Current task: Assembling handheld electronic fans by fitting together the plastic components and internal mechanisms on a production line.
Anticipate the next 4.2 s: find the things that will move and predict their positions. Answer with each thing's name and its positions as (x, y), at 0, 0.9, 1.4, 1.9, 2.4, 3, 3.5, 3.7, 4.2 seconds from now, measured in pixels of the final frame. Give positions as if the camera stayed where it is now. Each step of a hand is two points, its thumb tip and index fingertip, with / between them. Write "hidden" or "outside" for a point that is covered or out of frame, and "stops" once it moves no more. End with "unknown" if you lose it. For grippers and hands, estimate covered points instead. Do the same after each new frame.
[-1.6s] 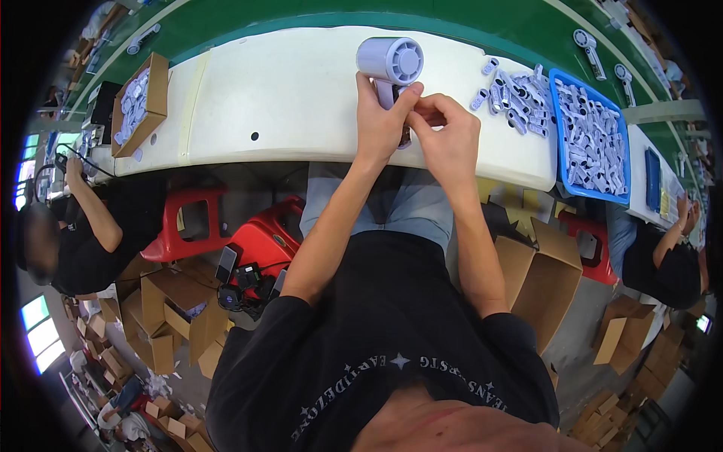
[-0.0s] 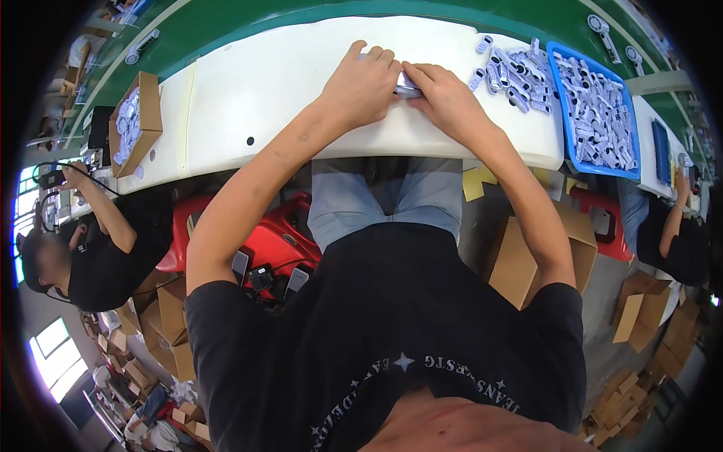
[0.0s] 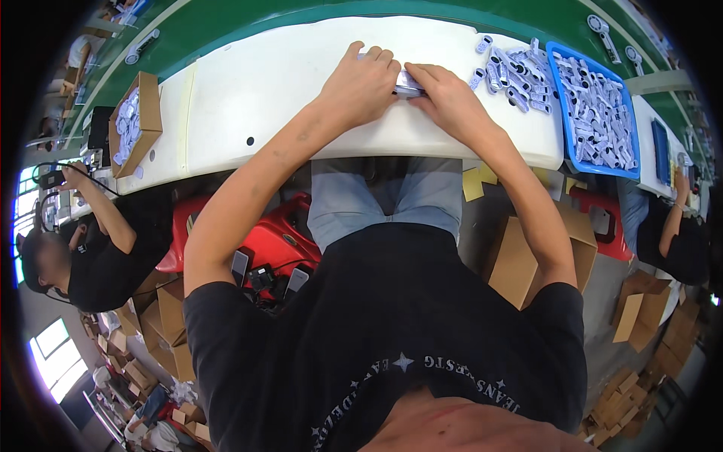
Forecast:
lavender handheld fan: (395, 79) (575, 16) (602, 33) stops
lavender handheld fan: (140, 46) (140, 46) (140, 46) (140, 46) (165, 29) outside (497, 48) (480, 42) (449, 40)
lavender plastic handle cover: hidden hidden hidden (433, 65) (450, 98) (438, 63) (475, 70) (467, 67) hidden
left hand: (393, 90)/(389, 68) (393, 30)/(378, 5) (378, 18)/(369, 4) (205, 16)/(189, 23) (182, 13)/(164, 43) outside (440, 52)/(451, 44) (433, 53)/(438, 41) (430, 63)/(423, 66)
right hand: (412, 96)/(405, 68) (571, 26)/(582, 26) (482, 40)/(490, 31) (443, 65)/(435, 61) (450, 107)/(444, 86) (434, 75)/(436, 55) (469, 83)/(482, 70) (459, 78)/(470, 69) (433, 83)/(441, 81)

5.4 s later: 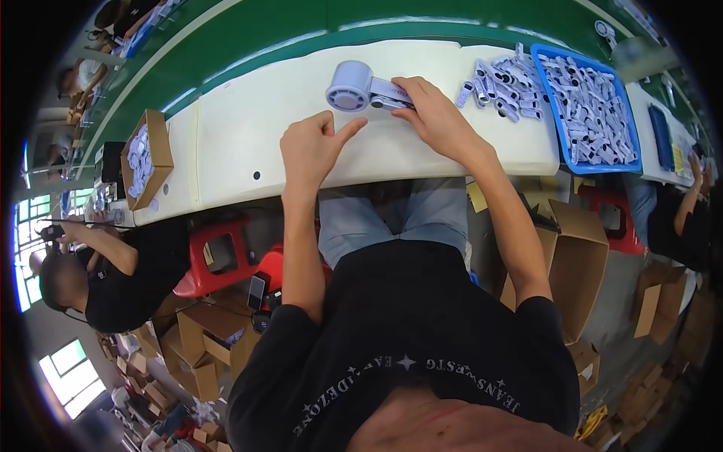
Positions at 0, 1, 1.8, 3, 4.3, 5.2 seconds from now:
lavender handheld fan: (367, 89) (394, 37) hidden (631, 43) stops
lavender handheld fan: hidden hidden hidden hidden (158, 93) (188, 34)
lavender plastic handle cover: hidden hidden hidden (377, 19) (393, 107) (368, 107)
left hand: (361, 140)/(342, 129) (393, 64)/(387, 33) (426, 67)/(409, 39) (405, 66)/(400, 54) (149, 99)/(141, 104) (151, 74)/(149, 76)
right hand: (398, 111)/(395, 84) (408, 62)/(403, 39) (550, 20)/(555, 16) (383, 28)/(372, 10) (392, 116)/(386, 103) (376, 109)/(370, 98)

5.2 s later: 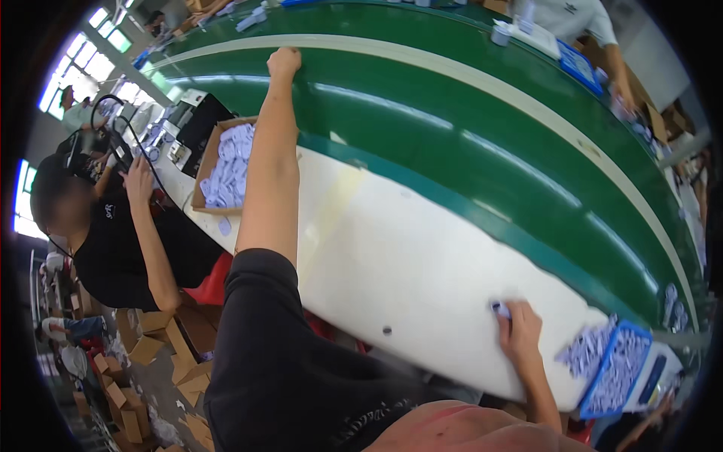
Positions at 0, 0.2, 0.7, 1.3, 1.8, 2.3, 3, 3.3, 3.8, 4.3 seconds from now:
lavender handheld fan: (383, 60) (415, 59) (626, 328) (620, 268) (609, 259) (602, 260) (596, 256) (594, 254) (587, 256) (593, 253)
lavender plastic handle cover: (500, 310) (522, 286) (622, 324) (608, 270) (601, 260) (591, 265) (576, 260) (575, 256) (572, 262) (579, 259)
left hand: (306, 55)/(302, 53) (408, 61)/(409, 58) (595, 330)/(616, 296) (591, 295)/(603, 254) (590, 273)/(595, 244) (588, 267)/(580, 253) (583, 244)/(581, 249) (583, 245)/(582, 237) (582, 258)/(584, 241) (583, 249)/(582, 234)
right hand: (504, 314)/(508, 306) (525, 291)/(531, 283) (618, 325)/(616, 317) (606, 275)/(601, 268) (599, 266)/(595, 262) (586, 274)/(583, 274) (575, 268)/(584, 262) (568, 267)/(582, 251) (561, 265)/(574, 247) (569, 265)/(587, 247)

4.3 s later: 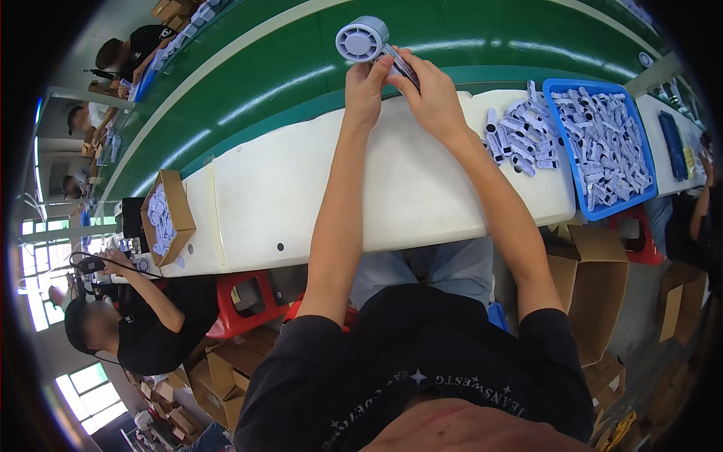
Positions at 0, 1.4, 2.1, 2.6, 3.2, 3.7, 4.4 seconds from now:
lavender handheld fan: (376, 50) (387, 51) (395, 45) (535, 22) (575, 52) stops
left hand: (388, 57)/(390, 47) (396, 61)/(394, 48) (389, 60)/(394, 57) (403, 70)/(408, 76) (397, 65)/(402, 69) (408, 275)/(410, 261) (421, 202)/(408, 190)
right hand: (390, 80)/(400, 52) (400, 77)/(395, 62) (409, 61)/(413, 54) (536, 38)/(549, 30) (447, 247)/(452, 244) (469, 243)/(502, 222) (496, 253)/(525, 232)

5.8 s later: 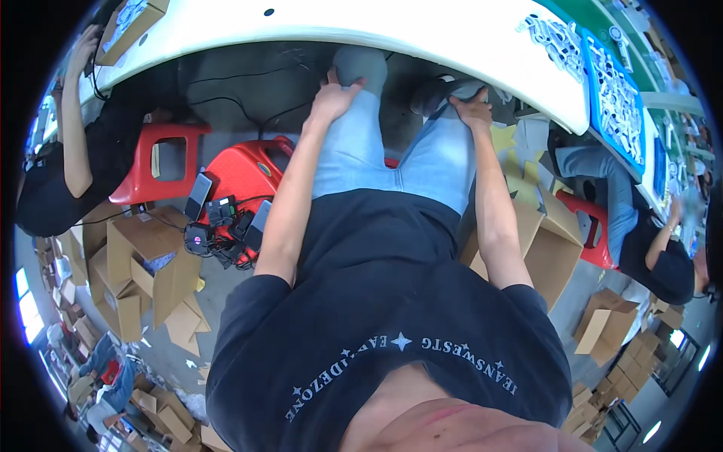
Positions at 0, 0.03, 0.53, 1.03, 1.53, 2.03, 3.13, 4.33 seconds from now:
left hand: (359, 80)/(335, 71) (365, 81)/(338, 69) (405, 94)/(379, 75) (358, 91)/(356, 95) (372, 127)/(341, 111) (405, 121)/(402, 107) (449, 187)/(455, 179) (520, 167)/(512, 164)
right hand: (449, 99)/(489, 91) (448, 98)/(487, 89) (453, 93)/(485, 94) (453, 100)/(486, 101) (436, 109)/(453, 100) (475, 115)/(464, 99) (371, 52)/(368, 47) (325, 113)/(319, 102)

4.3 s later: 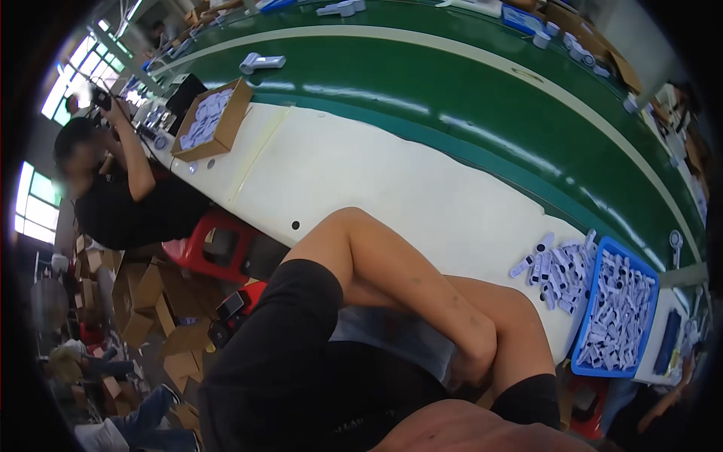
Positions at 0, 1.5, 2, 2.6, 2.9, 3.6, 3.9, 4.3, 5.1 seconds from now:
lavender handheld fan: (261, 63) (265, 66) (410, 66) (459, 122) (455, 123) (454, 126) (454, 122) (467, 131) (471, 135)
lavender plastic handle cover: hidden hidden hidden hidden (550, 228) (469, 210) (466, 198) (487, 151) (489, 149)
left hand: (461, 397)/(466, 387) (284, 52)/(268, 56) (419, 82)/(422, 64) (450, 114)/(470, 128) (450, 115)/(470, 129) (450, 108)/(456, 119) (445, 115)/(460, 119) (473, 142)/(473, 136) (480, 144)/(476, 128)
right hand: (321, 319)/(320, 308) (308, 200)/(316, 202) (354, 205)/(366, 204) (541, 220)/(557, 217) (552, 217)/(564, 206) (474, 207)/(471, 195) (467, 210)/(471, 189) (483, 161)/(492, 146) unknown

